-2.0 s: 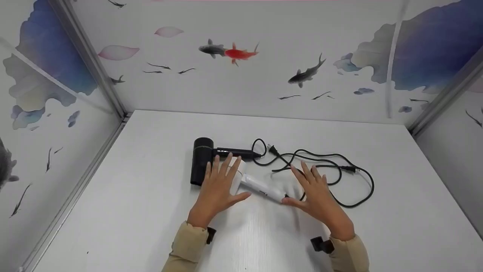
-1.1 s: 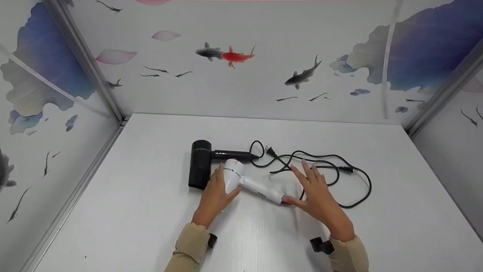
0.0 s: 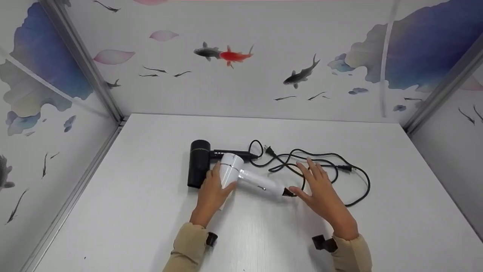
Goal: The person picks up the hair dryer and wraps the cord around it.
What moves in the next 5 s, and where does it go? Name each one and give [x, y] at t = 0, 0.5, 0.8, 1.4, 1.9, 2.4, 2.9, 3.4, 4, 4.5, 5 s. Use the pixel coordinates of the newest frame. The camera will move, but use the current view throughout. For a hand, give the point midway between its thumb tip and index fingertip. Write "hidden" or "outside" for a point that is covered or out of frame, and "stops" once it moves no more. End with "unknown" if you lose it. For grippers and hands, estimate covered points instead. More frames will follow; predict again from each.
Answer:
white hair dryer with black cord: [239, 175] [238, 158] [237, 155] [241, 155] [245, 162] [249, 172] [248, 170] [233, 163] [239, 169] [239, 176] [237, 176]
left hand: [231, 173] [226, 161] [223, 158] [226, 158] [231, 163] [239, 170] [239, 168] [225, 161] [231, 166] [231, 168] [228, 169]
right hand: [298, 176] [318, 166] [319, 162] [323, 160] [321, 160] [318, 164] [292, 179] [291, 182] [301, 182] [313, 181] [315, 178]

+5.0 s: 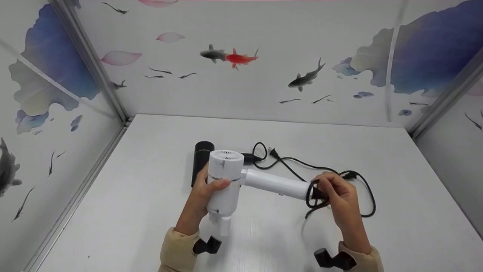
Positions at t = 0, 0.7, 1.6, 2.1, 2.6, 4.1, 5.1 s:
white hair dryer with black cord: [241, 178] [240, 173] [232, 161] [244, 171] [252, 181] [244, 179] [236, 163]
left hand: [233, 171] [230, 169] [223, 161] [236, 167] [244, 173] [235, 173] [226, 161]
right hand: [320, 182] [308, 186] [297, 192] [311, 187] [321, 183] [311, 186] [292, 200]

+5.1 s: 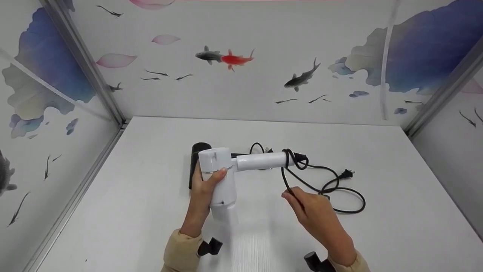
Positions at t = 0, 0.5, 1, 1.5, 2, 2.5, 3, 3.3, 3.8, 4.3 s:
white hair dryer with black cord: [232, 164] [241, 172] [252, 183] [248, 186] [245, 183] [239, 174] [234, 166] [234, 166] [240, 170] [249, 178]
left hand: [222, 162] [234, 169] [244, 176] [241, 178] [236, 175] [228, 170] [224, 164] [225, 163] [231, 166] [241, 173]
right hand: [289, 199] [301, 189] [317, 182] [321, 180] [312, 180] [300, 188] [289, 192] [290, 194] [302, 193] [310, 188]

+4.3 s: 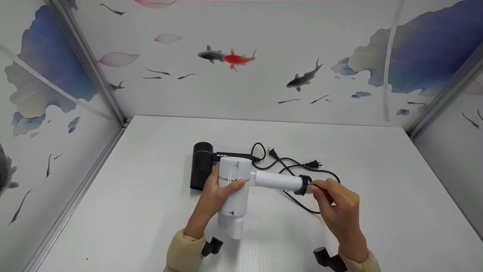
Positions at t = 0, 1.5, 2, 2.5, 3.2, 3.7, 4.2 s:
white hair dryer with black cord: [251, 178] [250, 189] [244, 181] [236, 167] [238, 166] [248, 176] [254, 185]
left hand: [243, 173] [241, 178] [235, 173] [225, 163] [229, 164] [240, 170] [248, 177]
right hand: [313, 189] [318, 179] [303, 189] [288, 193] [294, 197] [309, 189] [314, 185]

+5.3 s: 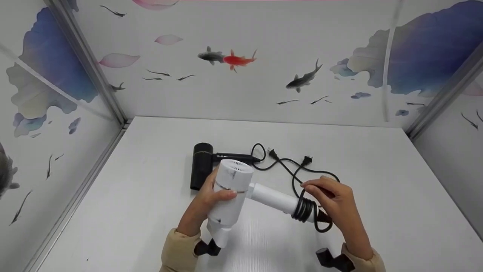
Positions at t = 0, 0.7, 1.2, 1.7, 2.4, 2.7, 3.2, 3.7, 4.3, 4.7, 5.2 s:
white hair dryer with black cord: [248, 190] [243, 175] [237, 167] [240, 169] [251, 177] [253, 181] [253, 183] [251, 193] [247, 189] [241, 181] [239, 173]
left hand: [240, 180] [233, 172] [227, 166] [231, 165] [243, 173] [245, 175] [245, 176] [245, 181] [239, 178] [232, 174] [229, 170]
right hand: [309, 189] [297, 190] [284, 197] [289, 197] [304, 191] [309, 191] [307, 187] [313, 188] [312, 187] [301, 193] [283, 200]

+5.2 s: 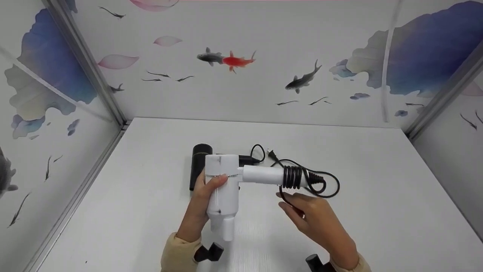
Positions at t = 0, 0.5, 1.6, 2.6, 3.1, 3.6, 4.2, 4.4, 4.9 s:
white hair dryer with black cord: [239, 175] [242, 174] [253, 182] [254, 194] [249, 195] [246, 185] [244, 174] [248, 177] [255, 186]
left hand: [228, 171] [231, 170] [245, 176] [248, 183] [241, 184] [237, 178] [237, 170] [240, 173] [248, 178]
right hand: [283, 201] [287, 206] [305, 195] [313, 194] [312, 187] [298, 194] [289, 200] [292, 200] [300, 195]

